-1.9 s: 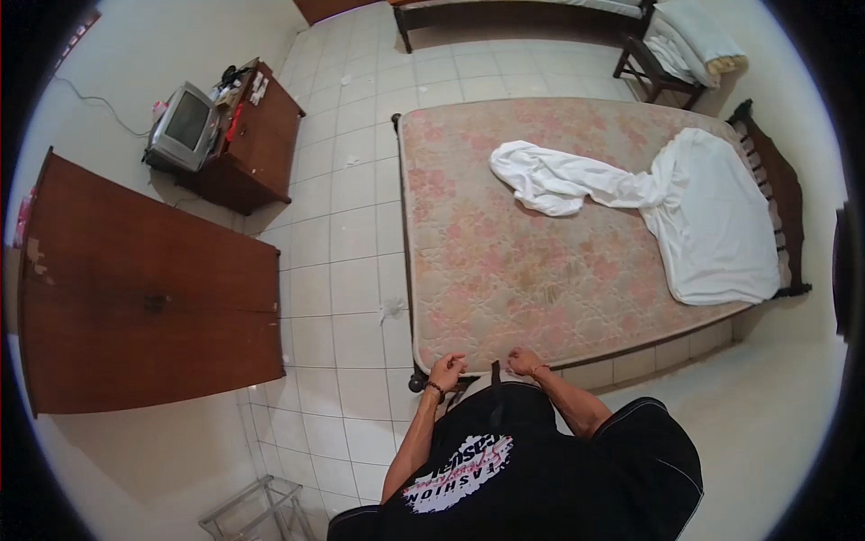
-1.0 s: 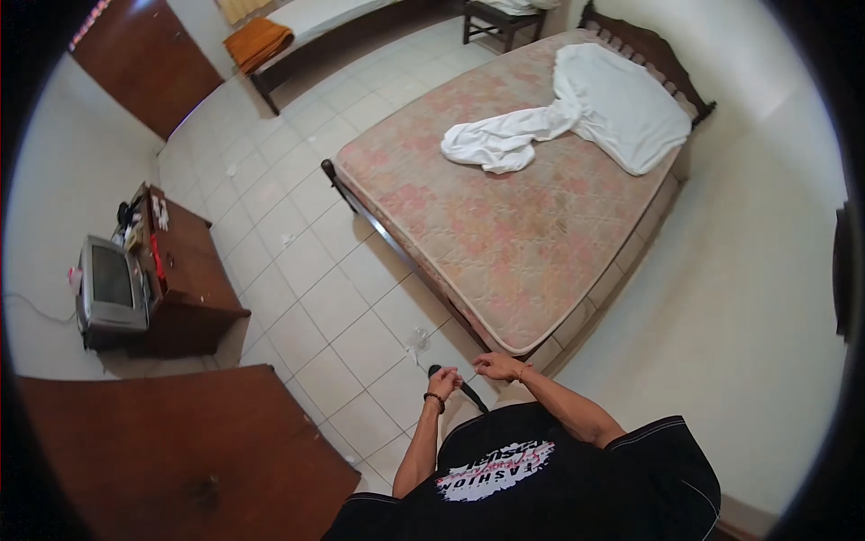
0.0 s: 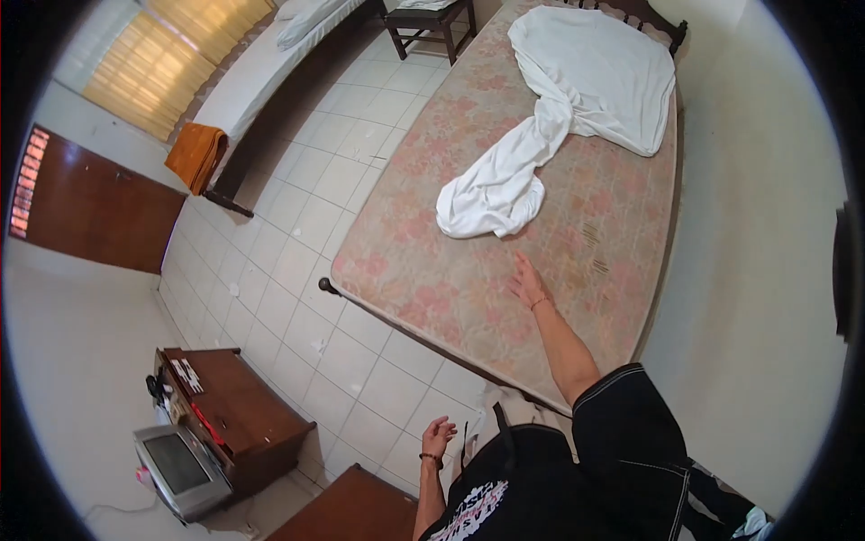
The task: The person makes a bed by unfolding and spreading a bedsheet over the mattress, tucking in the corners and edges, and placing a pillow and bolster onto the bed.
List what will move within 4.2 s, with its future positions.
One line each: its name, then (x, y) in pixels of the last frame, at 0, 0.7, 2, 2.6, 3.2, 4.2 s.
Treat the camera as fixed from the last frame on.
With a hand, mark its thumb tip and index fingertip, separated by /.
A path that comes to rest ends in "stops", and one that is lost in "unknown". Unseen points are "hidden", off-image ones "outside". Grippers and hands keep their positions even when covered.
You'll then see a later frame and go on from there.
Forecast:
white bedsheet: (561, 108) (536, 117) (537, 189) (546, 208) (564, 225) (547, 265)
left hand: (446, 421)/(448, 417) (425, 228)/(405, 208) (342, 243)/(359, 242) (373, 309)/(374, 317) (580, 423)/(596, 410) (550, 404)/(545, 402)
right hand: (516, 263)/(516, 254) (392, 242)/(387, 231) (587, 347)/(586, 329) (607, 383)/(614, 379) (611, 418)/(614, 410) (591, 411)/(589, 410)

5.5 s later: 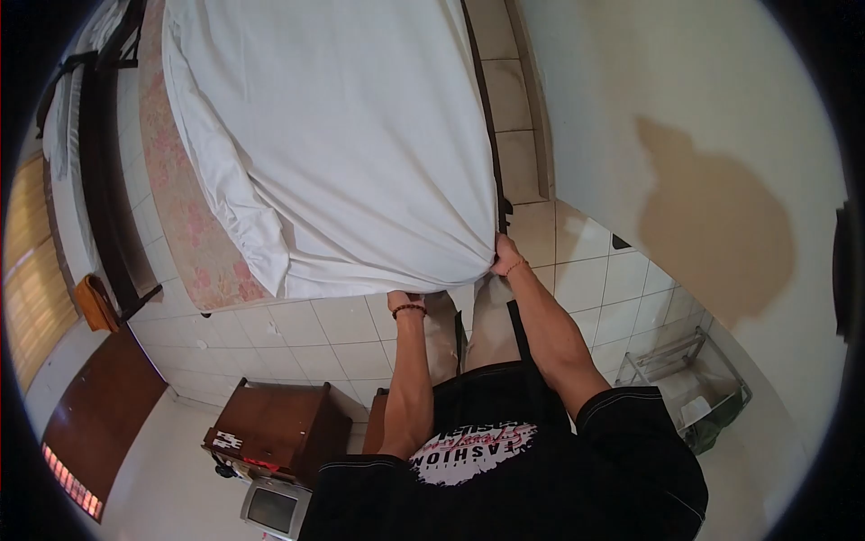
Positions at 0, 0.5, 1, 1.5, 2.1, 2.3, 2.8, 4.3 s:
white bedsheet: (338, 135) (341, 129) (340, 123) (334, 116) (327, 116) (324, 120) (323, 128) (239, 166)
left hand: (390, 276)/(394, 273) (383, 289)/(388, 277) (379, 291)/(385, 279) (379, 285)/(385, 275) (349, 270)/(339, 278) (347, 274)/(340, 277) (351, 271)/(348, 276) (191, 299)/(197, 284)
right hand: (488, 231)/(475, 231) (495, 225)/(482, 229) (500, 220)/(482, 222) (497, 241)/(478, 234) (456, 271)/(457, 270) (463, 274)/(455, 269) (461, 272)/(476, 269) (363, 294)/(359, 280)

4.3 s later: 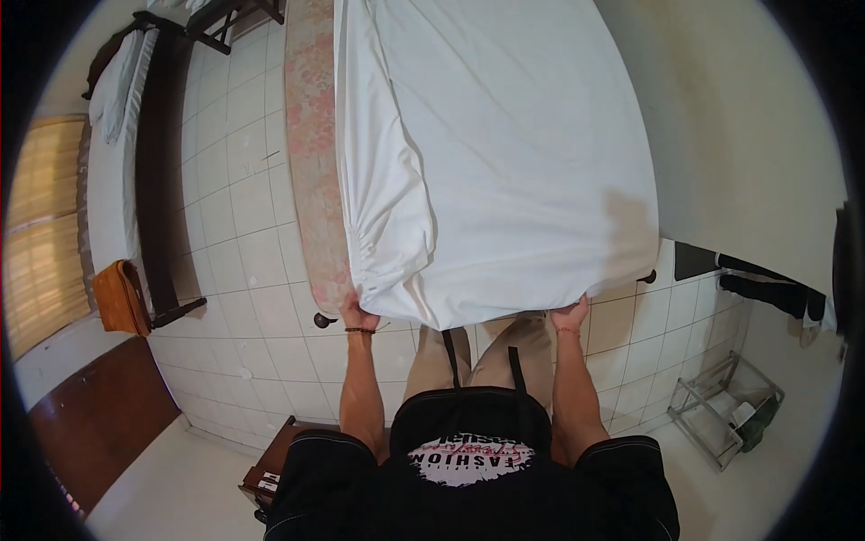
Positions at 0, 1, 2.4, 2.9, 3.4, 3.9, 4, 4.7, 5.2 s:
white bedsheet: (487, 149) (488, 151) (489, 163) (474, 166) (411, 169) (415, 185) (420, 185) (350, 175) (351, 145)
left hand: (358, 289)/(364, 274) (323, 303)/(337, 295) (330, 295)/(341, 290) (308, 295)/(324, 293) (320, 299)/(321, 295) (318, 278)/(316, 279) (319, 278)/(318, 280) (326, 292)/(326, 284) (342, 287)/(343, 280)
right hand: (583, 287)/(575, 277) (604, 289)/(592, 280) (634, 275)/(629, 268) (564, 287)/(561, 283) (419, 308)/(426, 303) (413, 299)/(422, 300) (415, 300)/(426, 299) (300, 289)/(304, 286) (328, 281)/(333, 271)

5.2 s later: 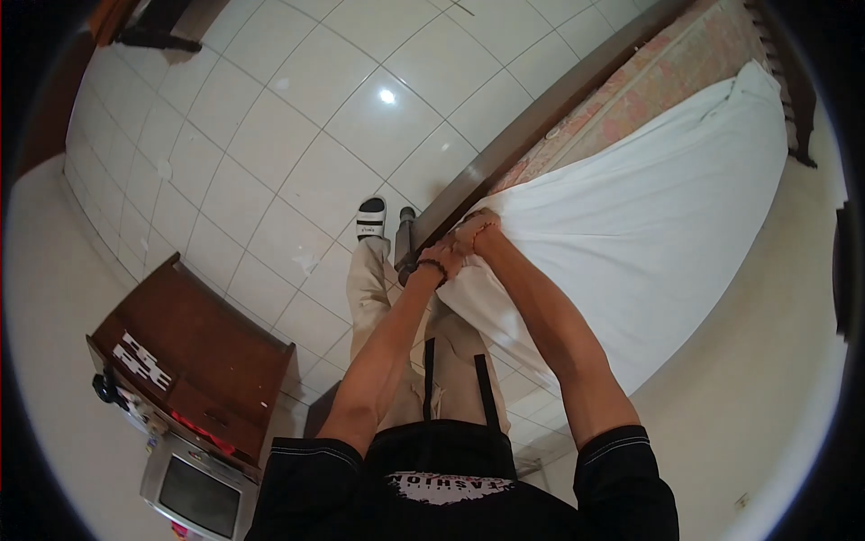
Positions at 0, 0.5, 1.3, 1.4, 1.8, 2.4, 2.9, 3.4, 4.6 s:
white bedsheet: (649, 223) (636, 224) (616, 223) (618, 221) (615, 224) (604, 232) (606, 233) (603, 233) (592, 287)
left hand: (460, 258)/(456, 243) (455, 248)/(451, 242) (431, 289)/(430, 288) (432, 288)/(429, 286) (430, 295)/(428, 283) (430, 283)/(442, 274) (429, 284)/(431, 281) (426, 283)/(426, 285) (429, 262)/(442, 259)
right hand: (459, 243)/(463, 229) (461, 239)/(470, 228) (452, 233)/(456, 221) (448, 231)/(453, 219) (451, 239)/(462, 232) (431, 269)/(430, 255) (435, 251)/(433, 244) (430, 237)/(437, 232) (451, 321)/(465, 304)

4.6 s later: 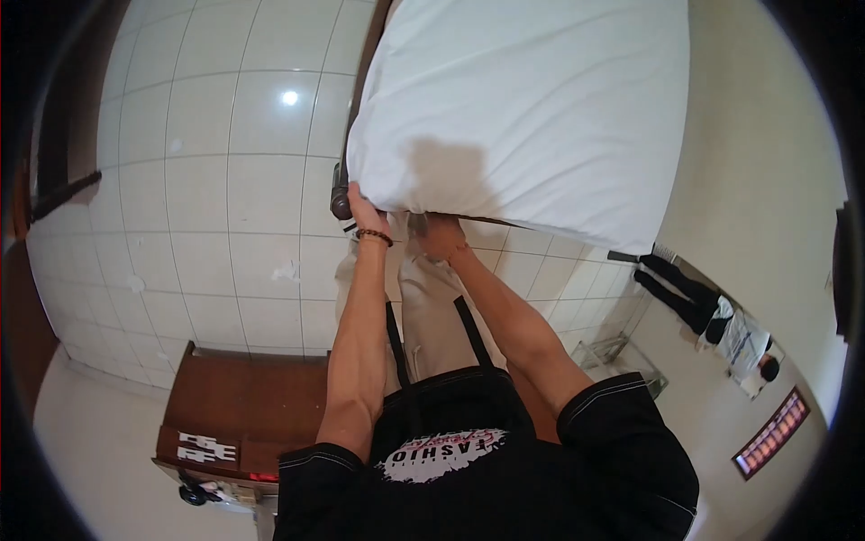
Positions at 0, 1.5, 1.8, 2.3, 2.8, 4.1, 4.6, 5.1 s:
white bedsheet: (534, 108) (561, 102) (576, 75) (573, 75) (555, 97) (631, 108) (634, 116) (618, 107)
left hand: (349, 183)/(366, 174) (362, 180)/(366, 173) (351, 185)/(363, 184) (374, 178)/(370, 176) (383, 176)/(372, 175) (541, 262)/(531, 252) (594, 260)/(600, 243) (586, 242)/(580, 233)
right hand: (418, 229)/(423, 204) (573, 228)/(573, 219) (551, 234)/(557, 224) (538, 223)/(540, 212) (539, 220)/(543, 205) (620, 257)/(621, 254) (630, 246)/(628, 248) (621, 241)/(620, 242)

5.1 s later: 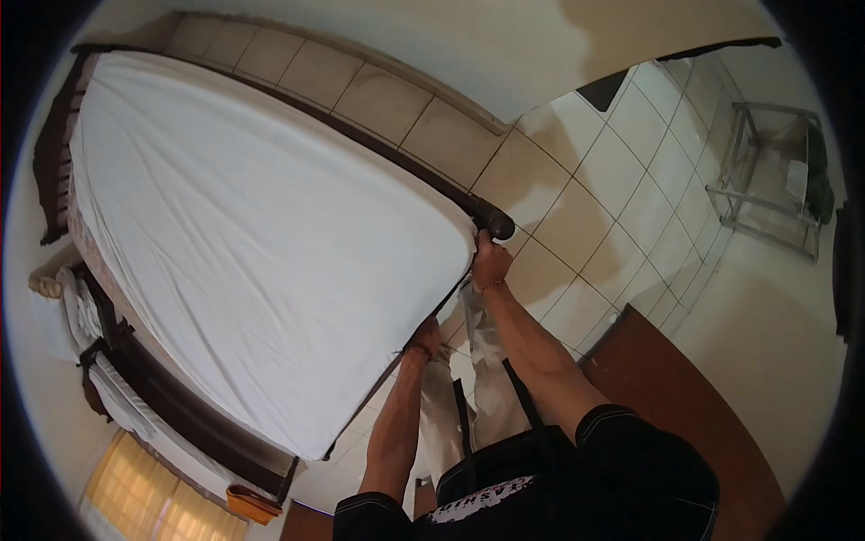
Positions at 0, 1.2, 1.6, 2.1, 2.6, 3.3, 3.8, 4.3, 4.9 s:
white bedsheet: (264, 237) (266, 249) (274, 254) (269, 261) (258, 254) (207, 272) stops
left hand: (434, 322)/(430, 309) (430, 315)/(425, 304) (427, 301)/(422, 294) (424, 338)/(418, 336) (419, 339)/(416, 331) (367, 484)/(361, 475) (339, 497)/(336, 489) (317, 505)/(314, 498) (295, 513)/(294, 508)
right hand: (478, 241)/(482, 236) (464, 217)/(464, 214) (459, 203)/(459, 205) (455, 210)/(457, 214) (487, 273)/(485, 269) (350, 478)/(355, 468) (326, 490)/(332, 484) (287, 501)/(292, 496) (285, 518)/(289, 513)

